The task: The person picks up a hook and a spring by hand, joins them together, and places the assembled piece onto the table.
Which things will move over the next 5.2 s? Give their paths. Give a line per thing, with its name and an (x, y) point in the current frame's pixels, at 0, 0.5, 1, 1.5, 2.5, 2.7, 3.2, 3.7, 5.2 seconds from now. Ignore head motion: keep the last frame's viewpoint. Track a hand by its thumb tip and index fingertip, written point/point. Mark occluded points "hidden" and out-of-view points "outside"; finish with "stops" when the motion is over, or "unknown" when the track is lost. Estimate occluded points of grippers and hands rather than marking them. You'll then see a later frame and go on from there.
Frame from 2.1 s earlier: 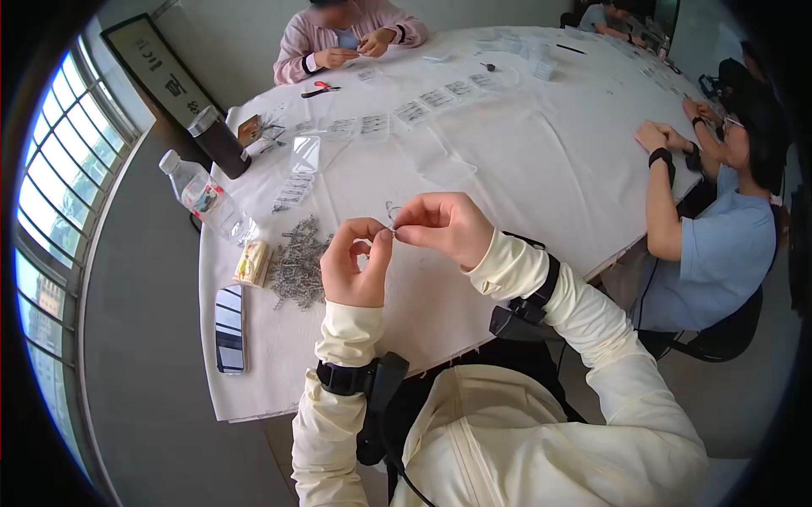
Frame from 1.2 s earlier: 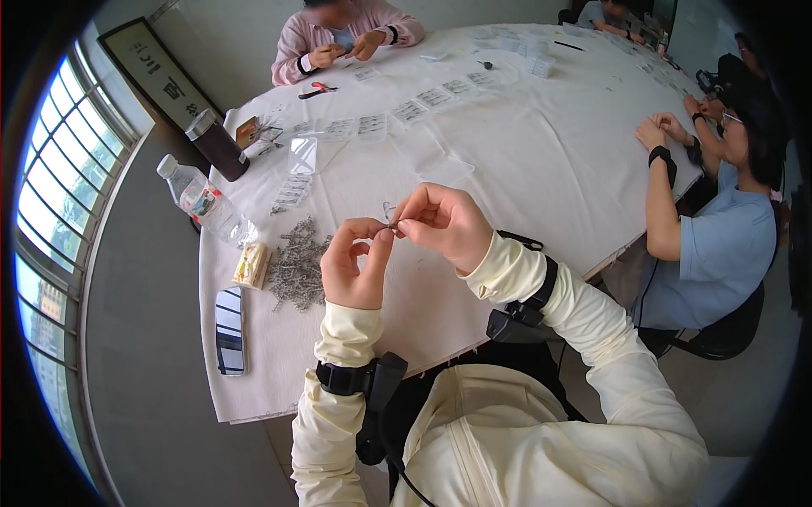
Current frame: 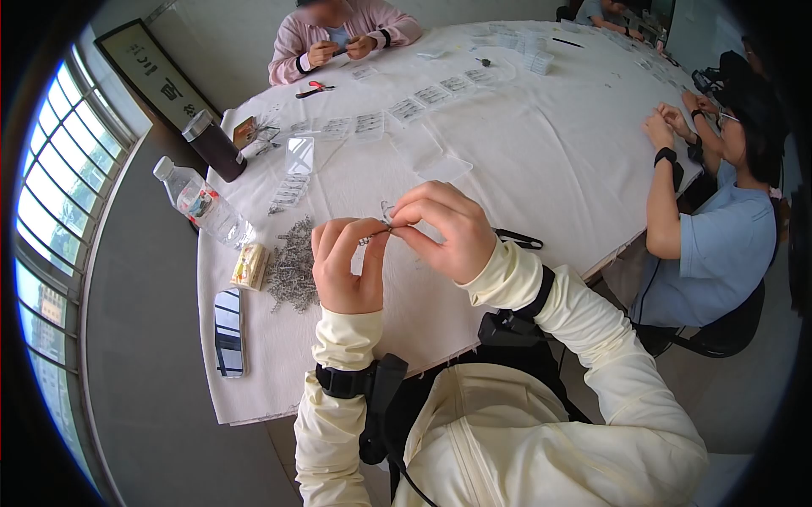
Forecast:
right hand: (403, 228)/(404, 222) (400, 238)/(393, 223) (396, 237)/(382, 246) (398, 220)/(399, 226) (403, 222)/(402, 220) (396, 234)/(394, 229) (399, 230)/(403, 227) (404, 228)/(413, 229) (403, 232)/(412, 234)

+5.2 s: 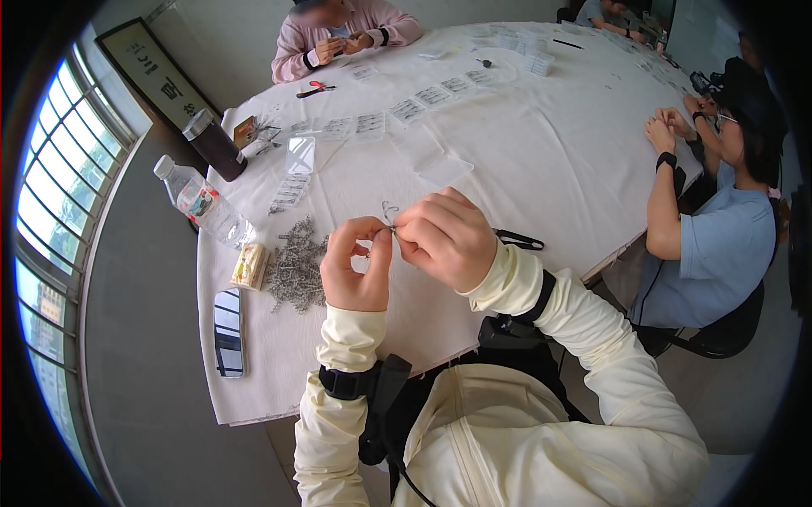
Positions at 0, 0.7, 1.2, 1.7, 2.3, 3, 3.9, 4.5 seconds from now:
small metal spring with fishing hooks: (392, 228) (388, 230) (387, 239) (389, 232) (393, 232) (398, 237) (395, 245) (401, 241)
left hand: (385, 237)/(384, 231) (381, 239)/(380, 231) (386, 241)/(377, 233) (390, 244)/(383, 232) (379, 239)/(377, 231) (384, 247)/(383, 248) (384, 253)/(381, 258) (381, 250)/(383, 249)
right hand: (405, 232)/(415, 234) (414, 238)/(421, 237) (419, 242)/(427, 237) (413, 233)/(413, 221) (413, 237)/(415, 229) (424, 245)/(427, 243) (425, 246)/(427, 254) (426, 244)/(429, 244)

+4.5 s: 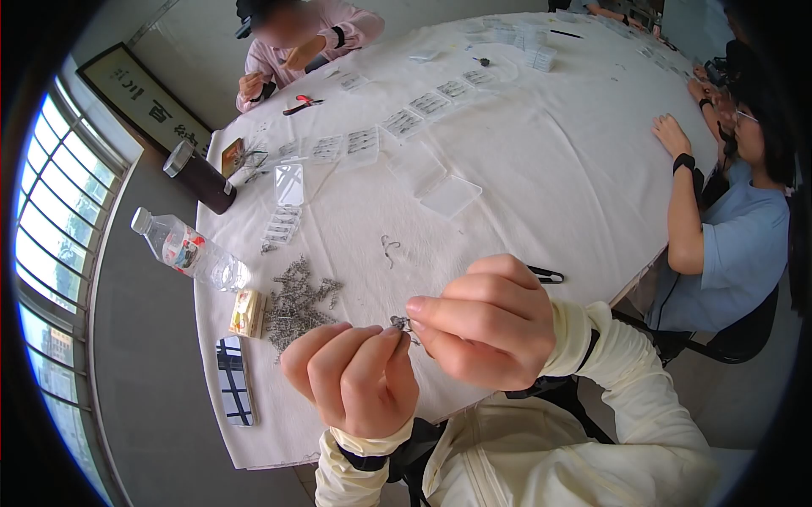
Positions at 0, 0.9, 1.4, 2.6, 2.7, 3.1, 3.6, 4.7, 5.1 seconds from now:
small metal spring with fishing hooks: (402, 324) (397, 316) (398, 310) (398, 337) (398, 337) (401, 308) (400, 306) (403, 318) (404, 326)
left hand: (379, 335)/(382, 338) (379, 314)/(376, 314) (389, 312)/(380, 315) (407, 334)/(400, 347) (407, 334)/(399, 347) (388, 319)/(385, 316) (385, 312)/(383, 308) (397, 320)/(392, 328) (399, 329)/(391, 335)
right hand: (433, 323)/(436, 329) (425, 312)/(424, 312) (427, 315)/(426, 309) (424, 334)/(428, 326) (430, 340)/(432, 323) (426, 309)/(433, 313) (426, 316)/(436, 315) (432, 322)/(435, 327) (432, 332)/(440, 339)

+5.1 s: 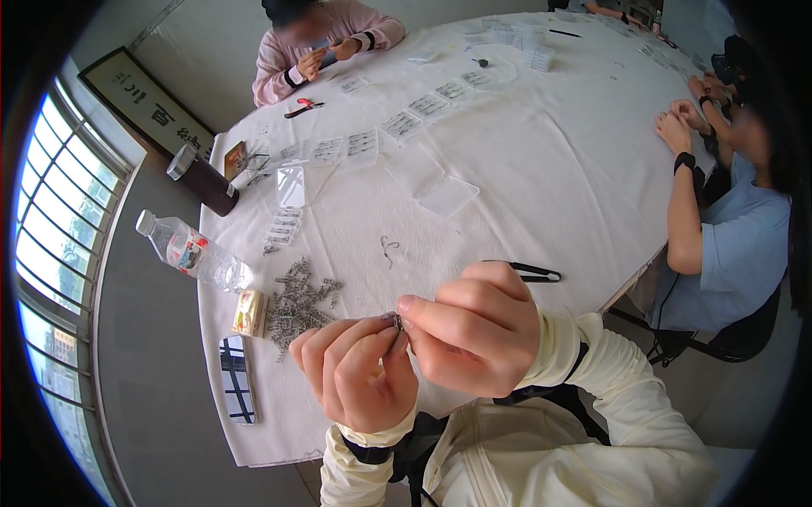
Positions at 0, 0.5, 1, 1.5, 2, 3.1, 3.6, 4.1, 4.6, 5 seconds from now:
small metal spring with fishing hooks: (397, 323) (396, 325) (397, 321) (392, 316) (397, 314) (399, 306) (399, 303) stops
left hand: (393, 325)/(384, 331) (380, 334)/(384, 337) (378, 333)/(385, 336) (383, 318)/(382, 316) (381, 314)/(379, 308) (379, 300)/(387, 296) (378, 297)/(383, 290) (403, 302)/(404, 293) (392, 301)/(396, 295) (393, 300)/(396, 292)
right hand: (425, 329)/(433, 335) (429, 339)/(435, 334) (426, 331)/(421, 320) (418, 313)/(418, 305) (410, 313)/(403, 289) (417, 297)/(405, 292) (417, 292)/(415, 287) (424, 287)/(425, 282) (413, 286)/(410, 286) (413, 305)/(411, 295)

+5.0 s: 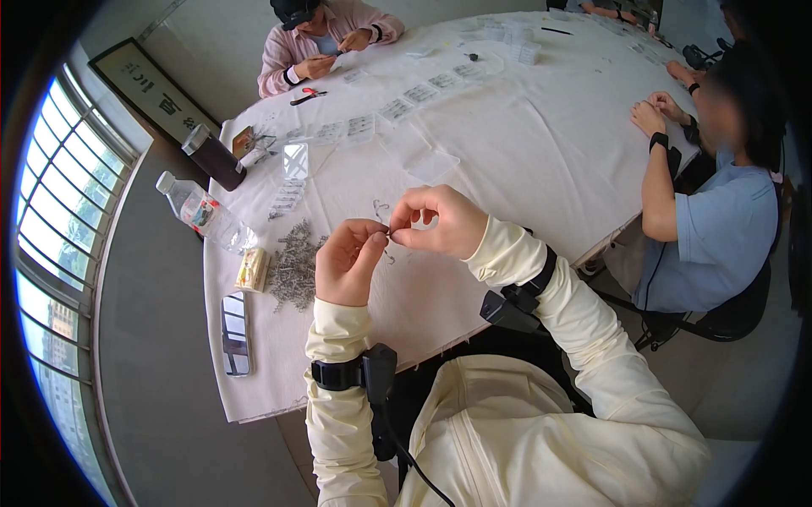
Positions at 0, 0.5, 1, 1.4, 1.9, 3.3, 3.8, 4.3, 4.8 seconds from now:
left hand: (379, 237)/(382, 232) (380, 242)/(382, 233) (382, 242)/(377, 235) (381, 240)/(374, 233) (377, 239)/(377, 229) (380, 238)/(375, 225) (377, 234)/(379, 227) (392, 251)/(392, 244) (384, 242)/(388, 237)
right hand: (395, 241)/(395, 235) (403, 231)/(401, 227) (398, 235)/(396, 232) (400, 233)/(396, 230) (400, 231)/(399, 227) (411, 209)/(411, 206) (412, 207)/(411, 204) (401, 228)/(398, 223) (397, 231)/(388, 224)

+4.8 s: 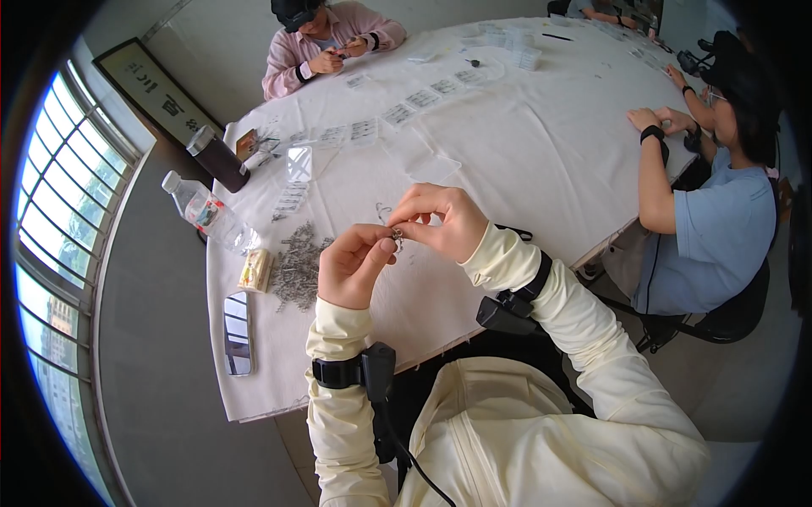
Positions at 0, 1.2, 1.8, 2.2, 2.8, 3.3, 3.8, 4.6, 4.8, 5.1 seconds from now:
small metal spring with fishing hooks: (397, 237) (387, 229) (385, 232) (389, 236) (396, 234) (426, 202) (574, 101) (571, 125) stops
left hand: (388, 242)/(391, 238) (376, 231)/(376, 227) (377, 228)/(375, 226) (377, 232)/(379, 225) (379, 233)/(381, 233) (394, 229)/(384, 209) (324, 228)/(327, 219) (335, 257)/(327, 248) (330, 259)/(327, 249) (325, 261)/(326, 249)
right hand: (400, 232)/(391, 225) (401, 224)/(398, 223) (403, 230)/(396, 224) (400, 235)/(400, 228) (406, 231)/(404, 221) (448, 210)/(455, 201) (576, 99)/(584, 98) (457, 160)/(461, 153) (406, 203)/(406, 194) (413, 158)/(418, 151)

